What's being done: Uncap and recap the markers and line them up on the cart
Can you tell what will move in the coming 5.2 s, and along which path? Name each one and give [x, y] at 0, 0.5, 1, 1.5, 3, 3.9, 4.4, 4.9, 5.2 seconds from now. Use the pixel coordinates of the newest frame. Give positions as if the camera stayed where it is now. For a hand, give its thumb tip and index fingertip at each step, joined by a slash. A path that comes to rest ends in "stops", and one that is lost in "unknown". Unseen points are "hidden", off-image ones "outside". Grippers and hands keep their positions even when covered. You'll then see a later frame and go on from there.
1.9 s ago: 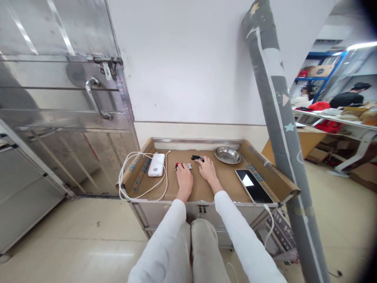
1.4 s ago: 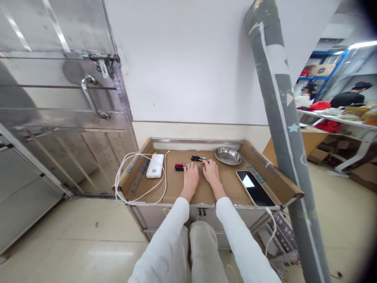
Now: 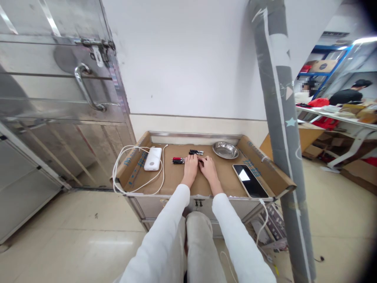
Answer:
black-capped marker: [199, 160] [202, 157] [196, 161] [195, 160] [179, 165] stops

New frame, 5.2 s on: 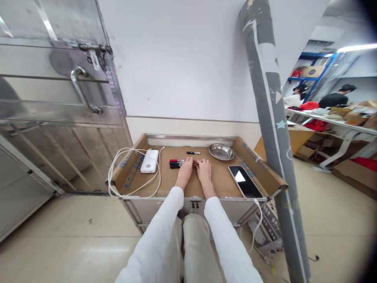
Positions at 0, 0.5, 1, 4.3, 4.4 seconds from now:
black-capped marker: [194, 161] hidden hidden [177, 168] [177, 168]
black-capped marker: [193, 153] [193, 152] [198, 156] [177, 170] [177, 170]
left hand: [191, 163]/[193, 163] [195, 160]/[196, 154] [197, 160]/[197, 158] unknown

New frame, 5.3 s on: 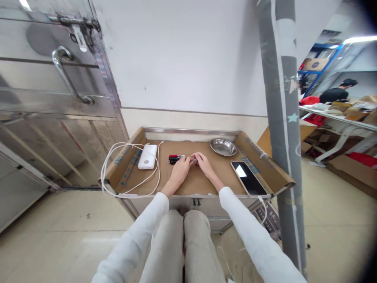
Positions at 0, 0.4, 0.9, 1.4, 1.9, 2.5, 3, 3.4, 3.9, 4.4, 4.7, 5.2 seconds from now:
black-capped marker: [192, 160] [194, 154] [190, 152] [194, 157] [193, 154] stops
left hand: [191, 163]/[190, 162] [194, 154]/[193, 148] [182, 149]/[185, 146] [190, 157]/[193, 155] [191, 162]/[191, 161] [192, 160]/[191, 160] [184, 161]/[185, 159] [183, 165]/[182, 163] [193, 160]/[193, 156] [191, 158]/[193, 153] [189, 157]/[192, 152] [187, 156]/[189, 152]
right hand: [196, 154]/[192, 157] [200, 153]/[198, 153] [198, 155]/[197, 153] [193, 161]/[190, 161] [199, 163]/[196, 162] [202, 160]/[198, 160] [202, 161]/[199, 158] [202, 161]/[199, 158] [197, 163]/[193, 160] stops

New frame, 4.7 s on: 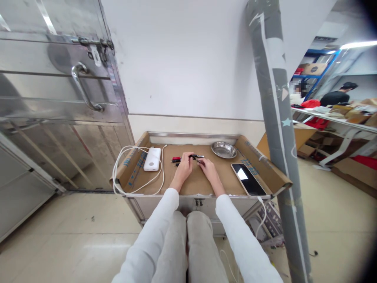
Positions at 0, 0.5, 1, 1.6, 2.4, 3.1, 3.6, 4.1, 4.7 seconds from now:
black-capped marker: [178, 165] [178, 165] [178, 165] [178, 165] [178, 165] hidden hidden hidden [196, 163]
left hand: [192, 159]/[194, 155] [189, 158]/[192, 155] [186, 157]/[189, 153] [192, 159]/[195, 158] [193, 161]/[194, 161] [191, 163]/[191, 161] [182, 165]/[182, 163] [183, 165]/[182, 162] [195, 164]/[197, 161]

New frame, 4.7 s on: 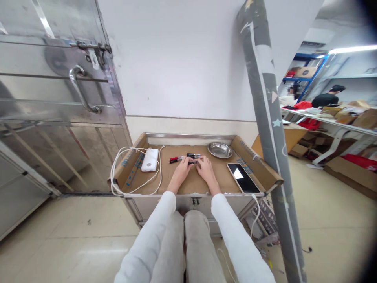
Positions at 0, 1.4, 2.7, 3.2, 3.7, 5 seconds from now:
black-capped marker: [176, 161] [176, 161] [176, 161] [176, 161] [176, 161] [193, 162]
left hand: [192, 164]/[194, 161] [190, 165]/[193, 163] [190, 162]/[191, 162] [189, 165]/[191, 164] [183, 165]/[182, 159] [194, 164]/[193, 159]

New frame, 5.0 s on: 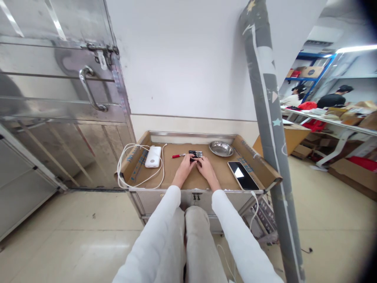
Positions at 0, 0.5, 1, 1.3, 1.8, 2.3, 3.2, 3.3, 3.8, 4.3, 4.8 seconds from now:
red-capped marker: [179, 156] [179, 156] [179, 156] [179, 156] [179, 156] [179, 156] [179, 156] [179, 156] [179, 156] [180, 156] [196, 157]
right hand: [198, 163]/[194, 160] [199, 163]/[195, 161] [198, 162]/[196, 162] [198, 162]/[196, 162] [203, 159]/[202, 159] [202, 159]/[202, 159] [204, 163]/[199, 158] [204, 162]/[199, 159] [206, 162]/[202, 163] [204, 163]/[200, 162] [204, 163]/[202, 158]

